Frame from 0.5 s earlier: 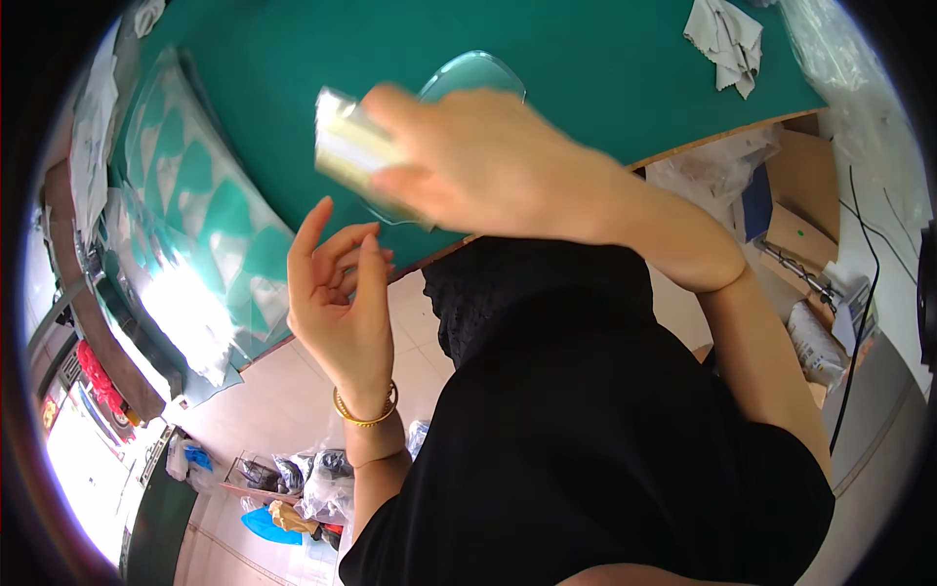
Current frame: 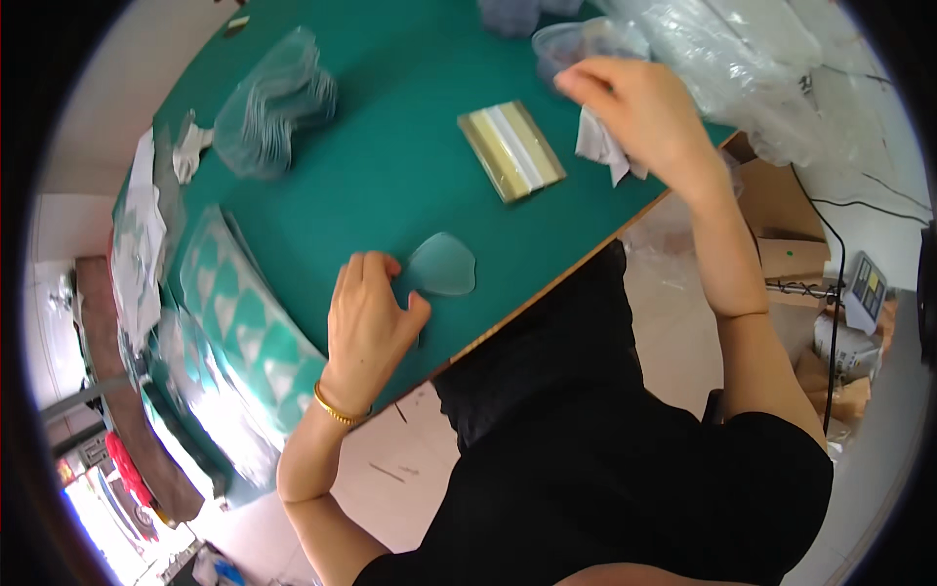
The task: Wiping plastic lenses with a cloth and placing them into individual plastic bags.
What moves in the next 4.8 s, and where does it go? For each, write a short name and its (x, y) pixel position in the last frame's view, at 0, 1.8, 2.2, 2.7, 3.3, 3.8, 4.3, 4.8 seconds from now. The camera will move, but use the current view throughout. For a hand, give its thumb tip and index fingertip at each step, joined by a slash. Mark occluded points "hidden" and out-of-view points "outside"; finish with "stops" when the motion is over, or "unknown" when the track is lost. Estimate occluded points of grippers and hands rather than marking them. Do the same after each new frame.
white wiping cloth: (608, 146) (398, 305) (403, 339) (622, 172) (626, 151) (629, 134) stops
clear plastic sheet: hidden hidden hidden hidden (250, 369) (239, 388) (268, 350) (257, 361)
left hand: (409, 291)/(393, 267) (424, 348)/(368, 318) (426, 349)/(373, 319) (422, 352)/(362, 318) (254, 403)/(245, 414) (232, 395)/(235, 388) (256, 394)/(259, 386) (247, 373)/(250, 351)
right hand: (578, 91)/(587, 76) (417, 305)/(399, 306) (414, 322)/(404, 317) (602, 147)/(616, 143) (333, 173)/(315, 165) (232, 395)/(225, 382) (215, 193)/(226, 205) (299, 357)/(281, 344)

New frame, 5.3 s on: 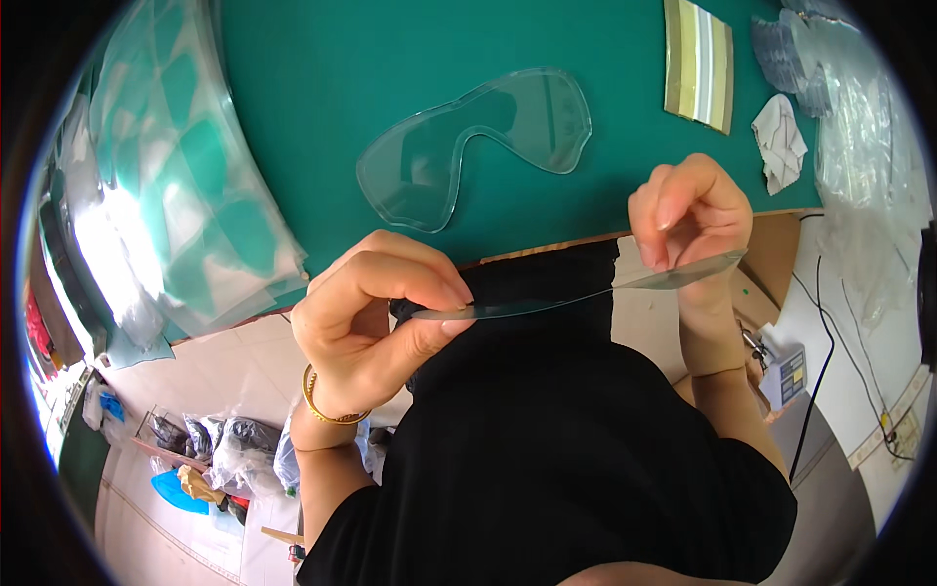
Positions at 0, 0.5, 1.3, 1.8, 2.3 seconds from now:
tinted goggle-shaped film: (586, 297) (551, 370) (474, 127) stops
left hand: (471, 322)/(447, 300) (474, 367)/(470, 359) (375, 189)/(332, 149) (374, 176)/(330, 142) (374, 174)/(331, 140)
right hand: (659, 272)/(661, 208) (647, 307)/(668, 289) (590, 111)/(594, 131) stops

